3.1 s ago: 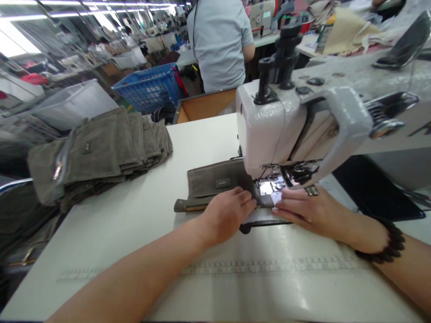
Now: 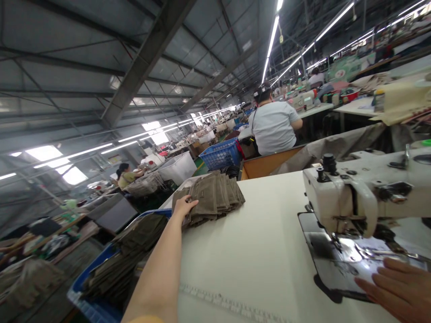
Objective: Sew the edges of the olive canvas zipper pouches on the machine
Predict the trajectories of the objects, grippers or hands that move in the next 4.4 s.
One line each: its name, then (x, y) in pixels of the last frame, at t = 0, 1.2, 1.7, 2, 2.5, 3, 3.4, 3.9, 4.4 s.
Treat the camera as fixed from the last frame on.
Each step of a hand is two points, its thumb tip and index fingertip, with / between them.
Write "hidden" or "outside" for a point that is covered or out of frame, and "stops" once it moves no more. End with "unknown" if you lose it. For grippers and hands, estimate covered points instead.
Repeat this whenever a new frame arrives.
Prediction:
olive canvas zipper pouch: (199, 195) (242, 275) outside outside outside outside outside outside outside
left hand: (191, 196)/(189, 194) (197, 249)/(205, 251) outside outside (325, 316)/(326, 295) (339, 312)/(329, 294) (340, 298)/(331, 298) (339, 298)/(326, 298) (325, 280)/(320, 289)

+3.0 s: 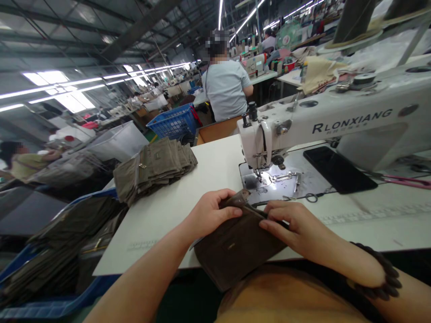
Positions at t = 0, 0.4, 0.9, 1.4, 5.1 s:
olive canvas zipper pouch: (237, 240) (238, 247) (234, 245) (233, 240) (244, 199)
left hand: (244, 212)/(242, 206) (245, 204)/(243, 208) (245, 205)/(241, 209) (241, 199)/(239, 206) (253, 174)/(254, 173)
right hand: (259, 223)/(276, 238) (262, 223)/(285, 237) (261, 227)/(282, 240) (258, 224)/(277, 234) unknown

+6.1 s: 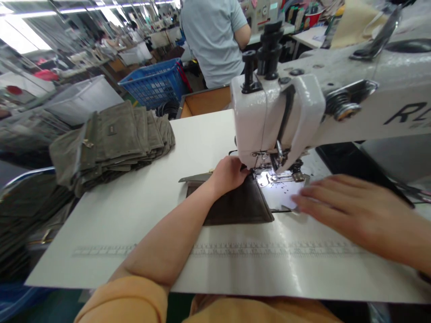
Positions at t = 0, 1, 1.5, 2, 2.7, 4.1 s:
olive canvas zipper pouch: (231, 199) (233, 203) (230, 200) (230, 202) (230, 194) (219, 187)
left hand: (247, 169)/(249, 166) (247, 170)/(251, 169) (245, 168)/(249, 168) (247, 170)/(252, 169) (244, 163)/(249, 163) (250, 189)/(257, 189)
right hand: (300, 207)/(284, 203) (272, 206)/(259, 202) (269, 204)/(257, 198) (270, 208)/(257, 203) (266, 199)/(255, 193) (262, 211)/(266, 215)

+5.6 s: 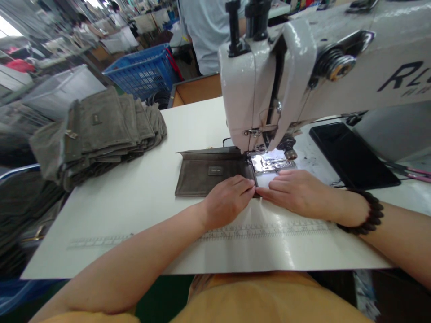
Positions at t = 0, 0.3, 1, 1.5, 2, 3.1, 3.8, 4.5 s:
olive canvas zipper pouch: (215, 174) (214, 174) (213, 158) (212, 150) (212, 149) (240, 220) (233, 214) (233, 215)
left hand: (253, 196)/(255, 191) (252, 197)/(257, 191) (245, 180)/(250, 176) (242, 168)/(247, 167) (242, 165)/(245, 165) (248, 191)/(252, 180) (245, 262)/(255, 245) (252, 270)/(263, 255)
right hand: (266, 195)/(260, 190) (268, 200)/(265, 198) (260, 186)/(254, 176) (260, 184)/(253, 177) (259, 184)/(254, 177) (263, 193)/(266, 192) (294, 287)/(282, 280) (285, 282)/(278, 281)

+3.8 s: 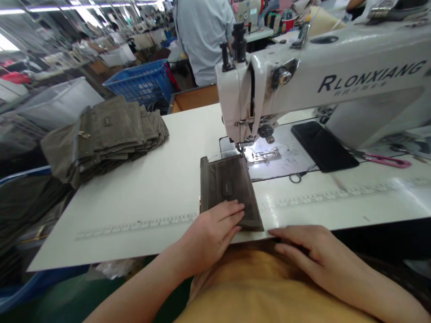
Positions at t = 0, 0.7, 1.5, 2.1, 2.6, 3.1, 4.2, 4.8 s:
olive canvas zipper pouch: (229, 192) (229, 194) (228, 192) (226, 183) (224, 167) (222, 154) (214, 138) (204, 162)
left hand: (239, 226)/(247, 215) (245, 234)/(254, 224) (252, 239)/(256, 227) (246, 222)/(253, 213) (239, 196)/(245, 191) (235, 178)/(240, 174) (231, 160)/(235, 157) (242, 185)/(239, 171)
right hand: (279, 244)/(270, 242) (272, 241)/(267, 242) (274, 237)/(263, 232) (269, 221)/(257, 219) (264, 205)/(254, 200) (256, 184)/(250, 181) (248, 171)/(246, 172) (250, 169)/(246, 169)

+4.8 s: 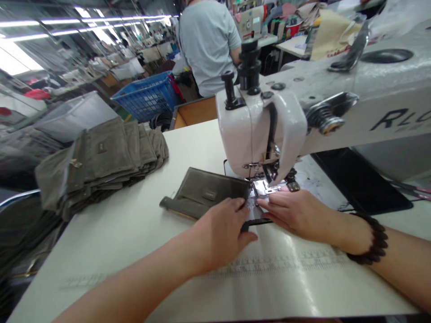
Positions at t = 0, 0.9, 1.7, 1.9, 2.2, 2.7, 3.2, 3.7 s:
olive canvas zipper pouch: (207, 196) (222, 224) (221, 216) (220, 215) (219, 216) (217, 198) (216, 189) (217, 189)
left hand: (255, 230)/(249, 207) (266, 244)/(268, 226) (261, 236)/(263, 226) (258, 237)/(263, 227) (258, 236)/(261, 229) (253, 212)/(255, 202) (253, 198)/(251, 197) (250, 200)/(250, 196)
right hand: (265, 210)/(259, 204) (275, 214)/(259, 209) (281, 238)/(273, 232) (281, 241)/(272, 234) (282, 240)/(275, 236) (276, 205)/(265, 203) (267, 194)/(270, 187) (272, 207)/(293, 211)

